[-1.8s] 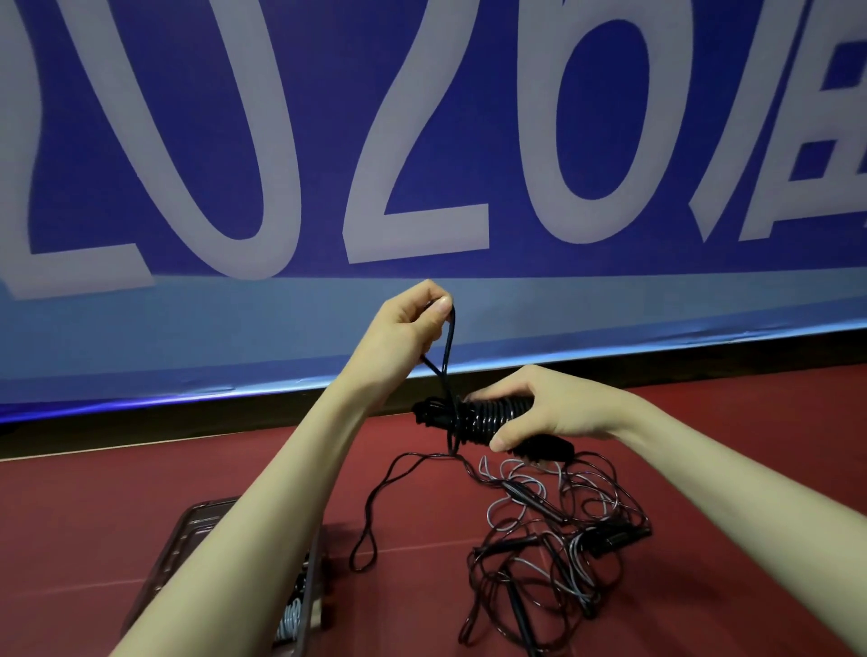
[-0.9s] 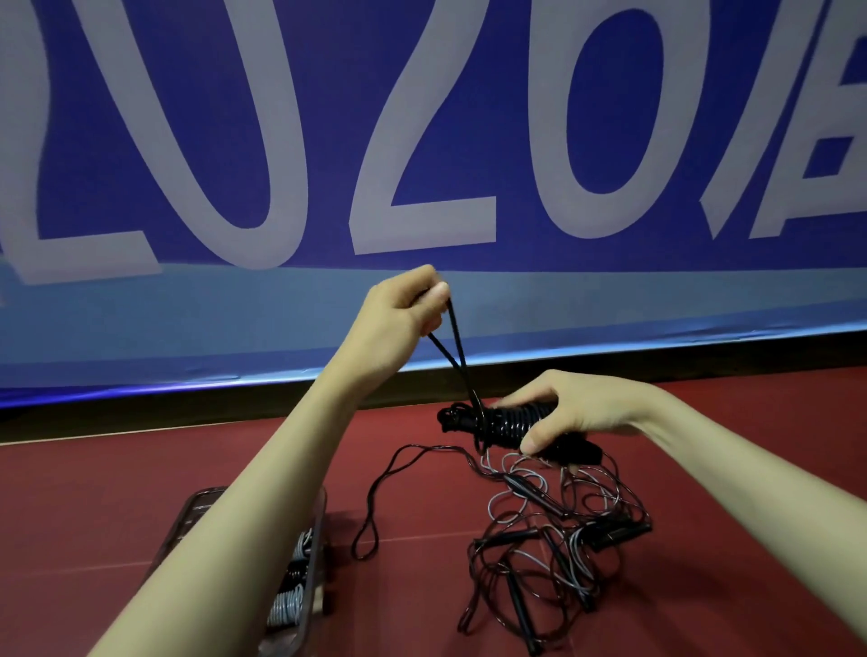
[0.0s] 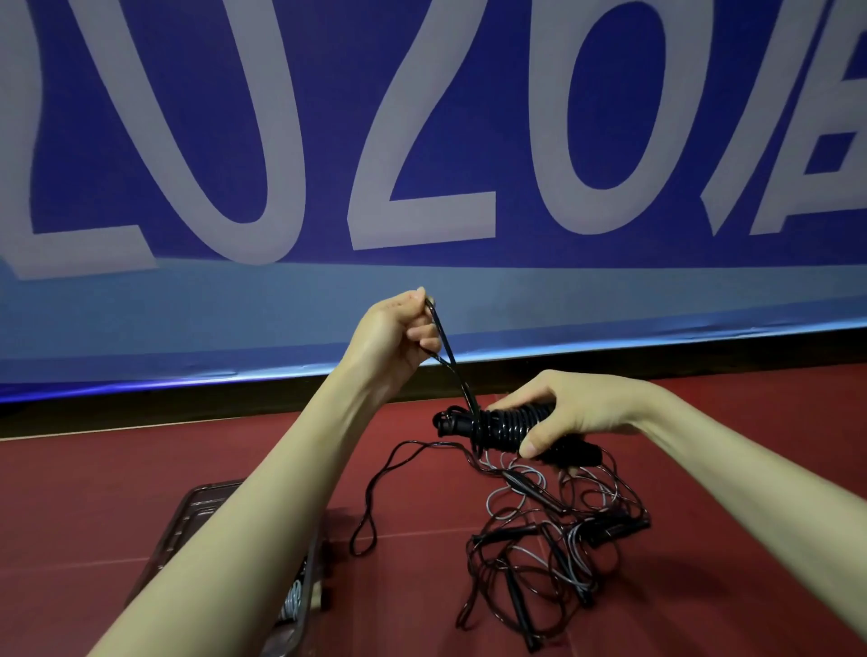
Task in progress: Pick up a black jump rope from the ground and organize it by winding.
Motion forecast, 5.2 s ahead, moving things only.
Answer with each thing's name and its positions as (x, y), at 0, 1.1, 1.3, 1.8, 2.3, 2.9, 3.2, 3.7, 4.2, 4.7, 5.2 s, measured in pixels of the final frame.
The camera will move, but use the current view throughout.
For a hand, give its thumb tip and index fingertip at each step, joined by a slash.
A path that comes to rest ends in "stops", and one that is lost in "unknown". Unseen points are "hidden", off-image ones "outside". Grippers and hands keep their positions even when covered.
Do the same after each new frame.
black jump rope wound around its handles: (512, 429) (497, 445) (492, 401) (522, 321) (522, 338) (528, 325) (516, 334) (503, 339) stops
left hand: (425, 295)/(424, 310) (444, 330)/(437, 359) (434, 324)/(432, 347) (450, 317)/(458, 342) (480, 338)/(476, 338) (473, 319)/(479, 318) (441, 297)/(447, 295) (450, 311)/(439, 298) (453, 312)/(448, 310) (463, 302)/(452, 321) (461, 304)/(451, 312)
right hand: (520, 452)/(482, 415) (508, 486)/(482, 453) (497, 437)/(456, 385) (509, 348)/(507, 293) (517, 365)/(497, 300) (516, 354)/(507, 287) (509, 366)/(493, 300) (498, 370)/(481, 302) (513, 364)/(490, 293) (510, 356)/(487, 288) (508, 355)/(488, 287)

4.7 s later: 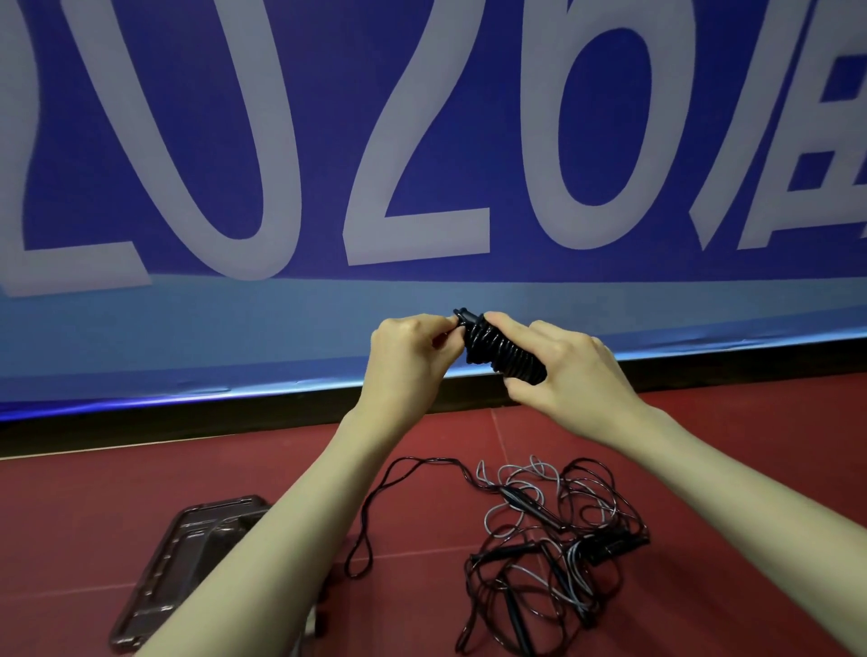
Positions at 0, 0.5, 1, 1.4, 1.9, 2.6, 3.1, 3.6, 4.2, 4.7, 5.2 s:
black jump rope wound around its handles: (505, 352) (502, 350) (495, 360) (498, 357) (505, 355) (498, 371) (495, 375) (509, 375) (525, 357) (527, 338) (521, 336)
left hand: (461, 319)/(449, 337) (458, 321)/(448, 328) (457, 335)/(442, 343) (448, 335)/(454, 338) (453, 330)/(455, 320) (451, 344)/(455, 349) (448, 349)/(448, 357) (451, 341)/(454, 333) (471, 353)/(476, 350) (476, 326)/(481, 322) (462, 316)/(450, 315)
right hand: (507, 373)/(484, 305) (506, 371)/(485, 304) (510, 396)/(486, 328) (505, 381)/(481, 315) (505, 382)/(485, 317) (499, 394)/(479, 330) (502, 399)/(478, 335) (500, 400)/(480, 326) (513, 350)/(517, 296) (511, 355)/(506, 304) (502, 354)/(498, 300)

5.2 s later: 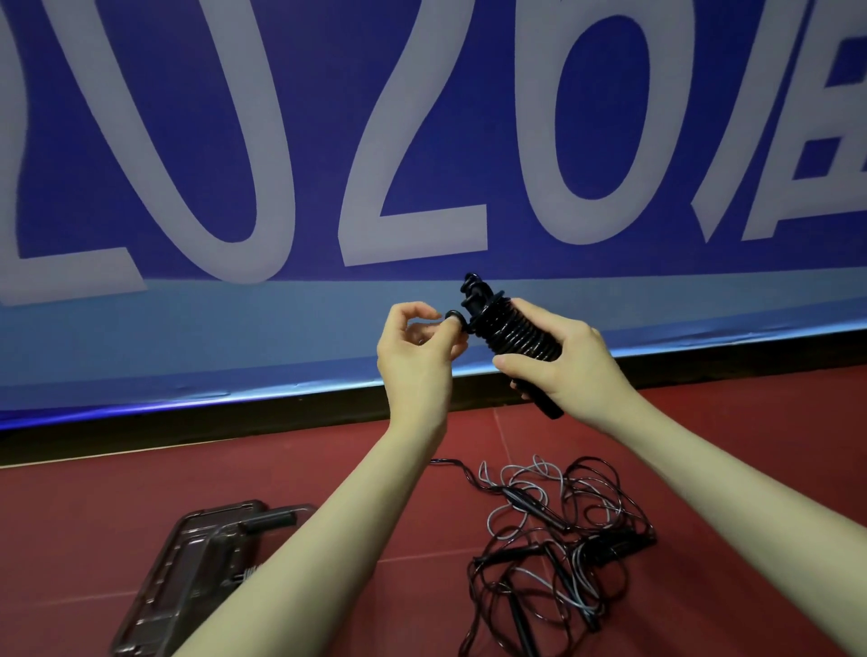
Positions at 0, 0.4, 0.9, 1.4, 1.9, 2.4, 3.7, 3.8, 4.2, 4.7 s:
black jump rope wound around its handles: (515, 339) (514, 329) (518, 325) (507, 329) (505, 342) (508, 366) (488, 396) (477, 404) (420, 434) (329, 509)
left hand: (454, 319)/(441, 318) (463, 316)/(454, 309) (490, 323)/(483, 304) (465, 315)/(468, 303) (461, 332)/(466, 328) (454, 331)/(464, 328) (391, 361)/(407, 344) (375, 360)/(396, 345) (343, 377)/(357, 379) (224, 520)/(240, 505)
right hand: (496, 357)/(490, 302) (503, 354)/(500, 300) (507, 349)/(500, 304) (496, 354)/(492, 306) (495, 367)/(487, 319) (492, 376)/(478, 346) (487, 429)/(485, 390) (479, 439)/(474, 394) (431, 462)/(415, 415) (343, 530)/(327, 491)

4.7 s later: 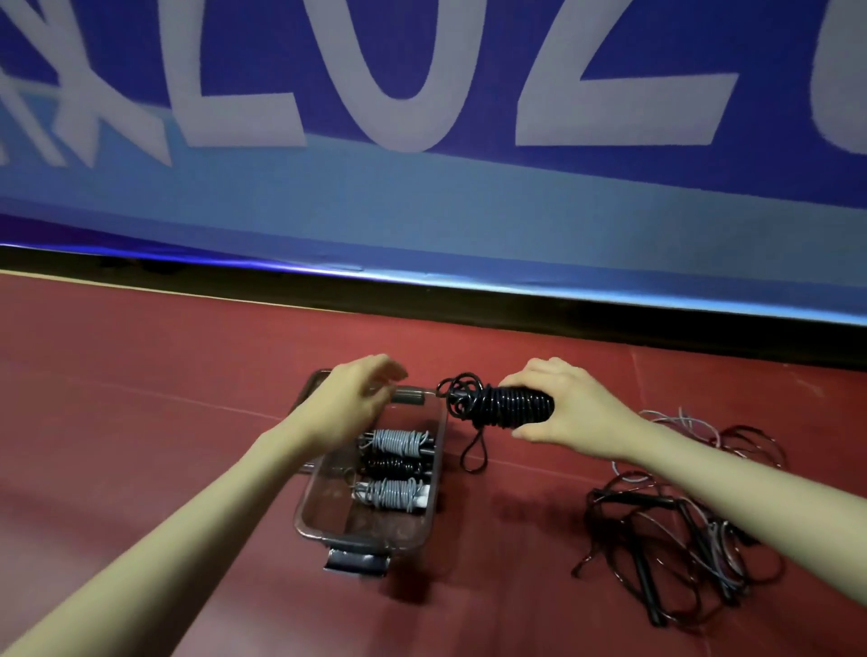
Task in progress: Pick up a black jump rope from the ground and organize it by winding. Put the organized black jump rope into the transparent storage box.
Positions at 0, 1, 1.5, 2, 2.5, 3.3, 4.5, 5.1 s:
black jump rope wound around its handles: (504, 405) (376, 492) (386, 528) (391, 527) (390, 517) stops
black jump rope with slim handles: (642, 549) (642, 549) (642, 549) (642, 549) (642, 549) (642, 549) (592, 490) (603, 428)
gray jump rope with black handles: (684, 488) (684, 488) (684, 488) (684, 488) (684, 488) (684, 488) (658, 475) (698, 482)
left hand: (392, 386)/(405, 376) (354, 505)/(363, 479) (351, 509)/(357, 500) (355, 512)/(360, 501) (402, 448)/(402, 452) (623, 505)/(619, 498) (547, 456)/(535, 467) (574, 368)/(566, 379)
right hand: (507, 428)/(492, 386) (370, 504)/(372, 465) (417, 462)/(407, 461) (429, 462)/(416, 466) (495, 431)/(477, 430) (731, 516)/(715, 509) (661, 543)/(664, 530) (737, 380)/(739, 391)

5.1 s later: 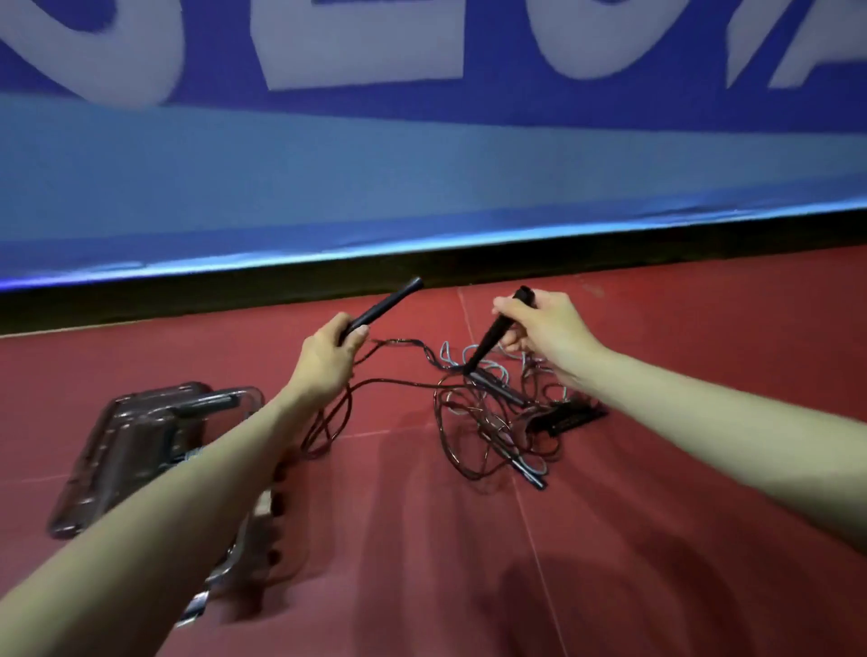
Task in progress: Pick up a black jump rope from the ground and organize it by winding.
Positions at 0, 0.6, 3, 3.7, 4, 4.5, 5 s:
black jump rope with slim handles: (393, 379) (361, 205) (425, 442) (419, 447) (416, 438) (438, 391) (418, 327)
gray jump rope with black handles: (499, 400) (494, 348) (464, 417) (472, 420) stops
left hand: (362, 325)/(357, 338) (216, 58)/(248, 64) (364, 414)/(375, 416) (346, 438)/(354, 442) (344, 455)/(342, 440) (445, 425)/(455, 379) (381, 290)/(388, 301)
right hand: (494, 303)/(497, 313) outside (523, 476)/(520, 467) (509, 446)/(496, 428) (482, 385)/(472, 376) (468, 273)/(458, 256) (563, 169)/(557, 140)

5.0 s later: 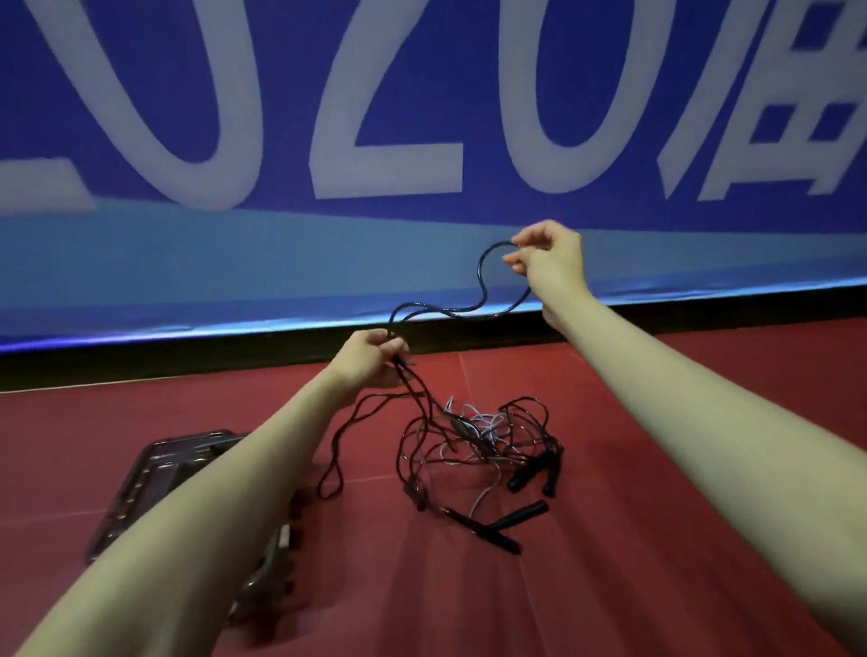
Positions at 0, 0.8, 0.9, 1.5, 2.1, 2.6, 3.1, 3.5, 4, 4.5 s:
black jump rope with slim handles: (427, 366) (447, 317) (443, 319) (427, 285) (458, 324) (431, 299) (436, 278) (422, 300) (414, 417) (399, 454)
left hand: (399, 342)/(405, 349) (340, 178)/(354, 177) (325, 188)/(339, 187) (313, 285)/(329, 300) (445, 285)/(455, 310) (372, 215)/(375, 232) (296, 281)/(305, 294) (349, 317)/(347, 330) (370, 414)/(364, 420) (316, 454)/(310, 437)
right hand: (525, 261)/(518, 245) (444, 387)/(432, 383) (456, 381)/(451, 386) (480, 263)/(474, 281) (474, 277)/(486, 296) (464, 311)/(472, 324) (558, 291)/(563, 300) (501, 284)/(496, 276) (490, 379)/(480, 383) (469, 411)/(464, 414)

